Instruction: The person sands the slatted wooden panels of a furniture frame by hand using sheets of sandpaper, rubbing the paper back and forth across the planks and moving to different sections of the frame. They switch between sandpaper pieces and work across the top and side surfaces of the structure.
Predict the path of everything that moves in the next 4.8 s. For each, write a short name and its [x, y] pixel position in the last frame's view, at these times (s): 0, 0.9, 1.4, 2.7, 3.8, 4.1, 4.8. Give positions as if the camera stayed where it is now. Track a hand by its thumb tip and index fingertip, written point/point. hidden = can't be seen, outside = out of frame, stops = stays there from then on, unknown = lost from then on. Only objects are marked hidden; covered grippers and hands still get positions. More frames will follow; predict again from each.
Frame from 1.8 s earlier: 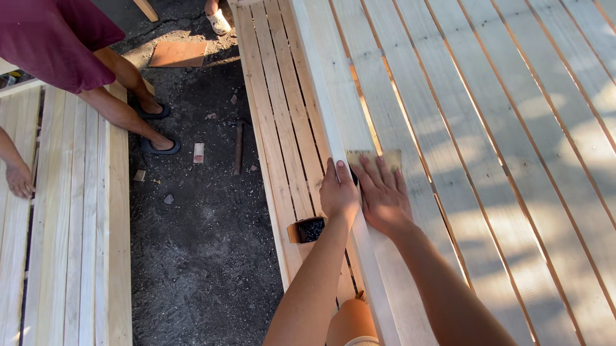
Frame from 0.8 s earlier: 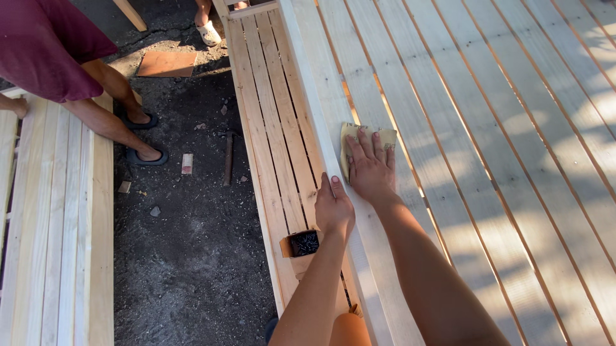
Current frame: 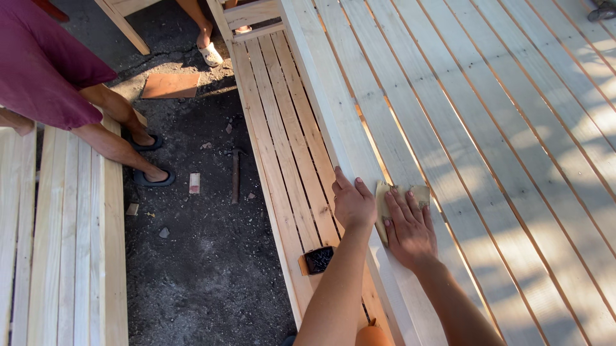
tan sandpaper sheet: [402, 210] [380, 165] [401, 210] [380, 171] [373, 157] [387, 193] [424, 213]
left hand: [358, 174]/[333, 162] [359, 184]/[335, 173] [359, 186]/[336, 174] [333, 137]/[307, 123] [340, 143]/[317, 113] [342, 148]/[317, 116] [355, 161]/[363, 134]
right hand: [388, 221]/[390, 193] [364, 176]/[370, 153] [387, 221]/[396, 195] [370, 179]/[371, 161] [361, 166]/[363, 150] [373, 200]/[376, 181] [409, 210]/[421, 194]

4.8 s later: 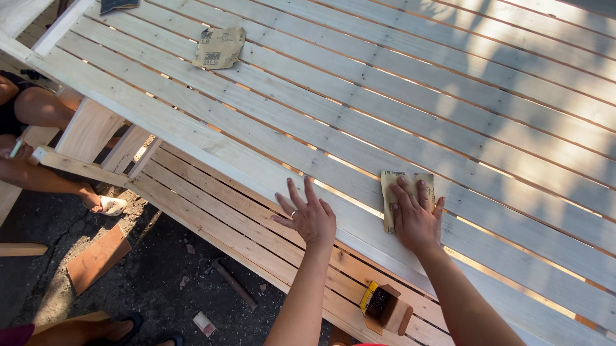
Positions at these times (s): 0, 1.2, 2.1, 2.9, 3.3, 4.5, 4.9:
left hand: [323, 202]/[311, 176] [355, 199]/[350, 204] [347, 201]/[344, 205] [352, 206]/[350, 206] [345, 191]/[342, 195] [358, 202]/[355, 203] [366, 201]/[364, 197]

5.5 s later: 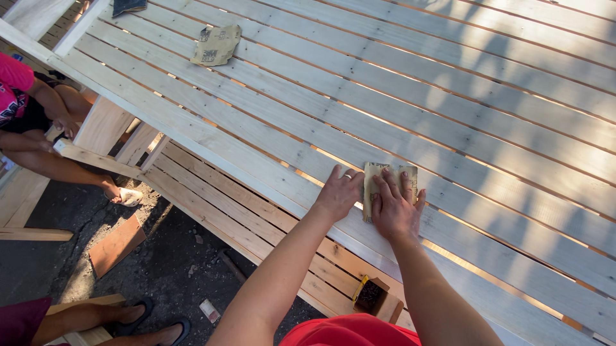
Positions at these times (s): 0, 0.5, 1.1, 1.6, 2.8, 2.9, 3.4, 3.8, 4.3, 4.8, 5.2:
tan sandpaper sheet: [390, 190] [389, 193] [390, 192] [390, 192] [384, 188] [365, 177] [369, 178] [362, 174] [367, 176] [377, 182] [378, 182]
left hand: [348, 193]/[351, 188] [337, 203]/[337, 195] [341, 198]/[337, 197] [339, 199]/[340, 198] [315, 197]/[303, 172] [316, 197]/[307, 168] [321, 189]/[308, 166] stops
right hand: [377, 197]/[376, 177] [378, 198]/[377, 179] [378, 198]/[377, 179] [378, 197]/[377, 178] [358, 202]/[363, 174] [346, 194]/[346, 168] [356, 200]/[354, 175] [354, 201]/[361, 168] [353, 199]/[369, 164] [354, 202]/[378, 165] [355, 202]/[382, 168]

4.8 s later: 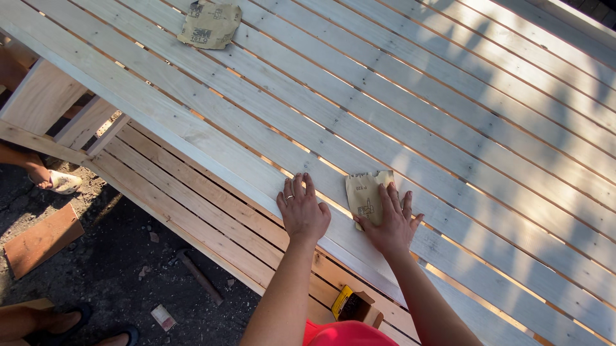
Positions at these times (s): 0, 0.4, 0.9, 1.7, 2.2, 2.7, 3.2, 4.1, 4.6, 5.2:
tan sandpaper sheet: [372, 198] [372, 198] [354, 187] [346, 181] [349, 184] [348, 187] [381, 219] [343, 166] [329, 157] [346, 168]
left hand: [317, 204]/[303, 174] [316, 203]/[304, 173] [315, 203]/[303, 174] [313, 200]/[301, 174] [317, 204]/[307, 177] [322, 179]/[318, 157] [318, 163]/[313, 139] [300, 157]/[302, 133] stops
right hand: [347, 216]/[373, 181] [347, 216]/[377, 184] [342, 211]/[366, 178] [333, 205]/[352, 179] [332, 206]/[350, 182] [334, 213]/[356, 189] [364, 239]/[394, 215] [328, 189]/[343, 161] [321, 183]/[330, 153] [332, 190]/[353, 157]

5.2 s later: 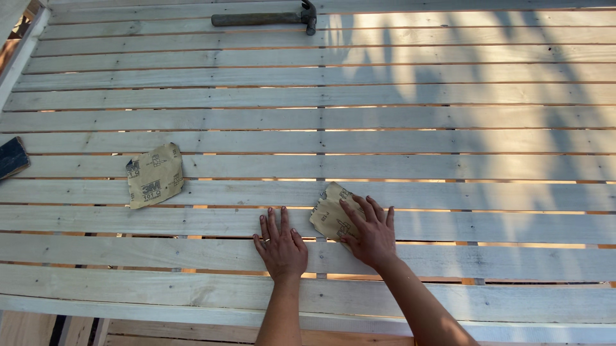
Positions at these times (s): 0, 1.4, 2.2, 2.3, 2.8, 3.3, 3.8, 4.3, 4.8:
tan sandpaper sheet: [340, 213] [323, 209] [321, 207] [315, 206] [339, 207] [339, 208] [320, 209] [313, 210] [374, 214]
right hand: [340, 239]/[340, 201] [329, 238]/[329, 195] [326, 235]/[330, 193] [321, 234]/[320, 194] [337, 234]/[344, 197] [333, 234]/[340, 195] [325, 238]/[328, 193] [318, 240]/[322, 197] [361, 235]/[370, 209]

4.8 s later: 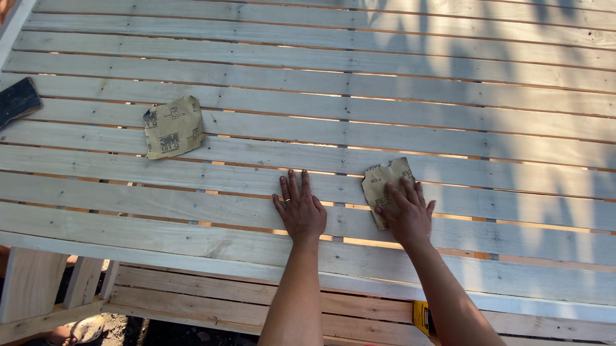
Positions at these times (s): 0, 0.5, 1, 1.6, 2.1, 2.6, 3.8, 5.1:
tan sandpaper sheet: [390, 190] [317, 198] [260, 176] [238, 154] [276, 151] [309, 155] [299, 139] [315, 144]
left hand: [312, 197]/[302, 171] [242, 211]/[223, 194] [222, 227]/[203, 207] [240, 215]/[221, 190] [235, 167]/[222, 142] [229, 164]/[216, 144] [232, 164]/[217, 142] [235, 155]/[220, 133]
right hand: [374, 210]/[386, 185] [306, 224]/[310, 191] [253, 198]/[252, 170] [231, 174]/[227, 150] [260, 172]/[264, 150] [292, 172]/[296, 153] [283, 161]/[285, 142] [294, 161]/[299, 143]

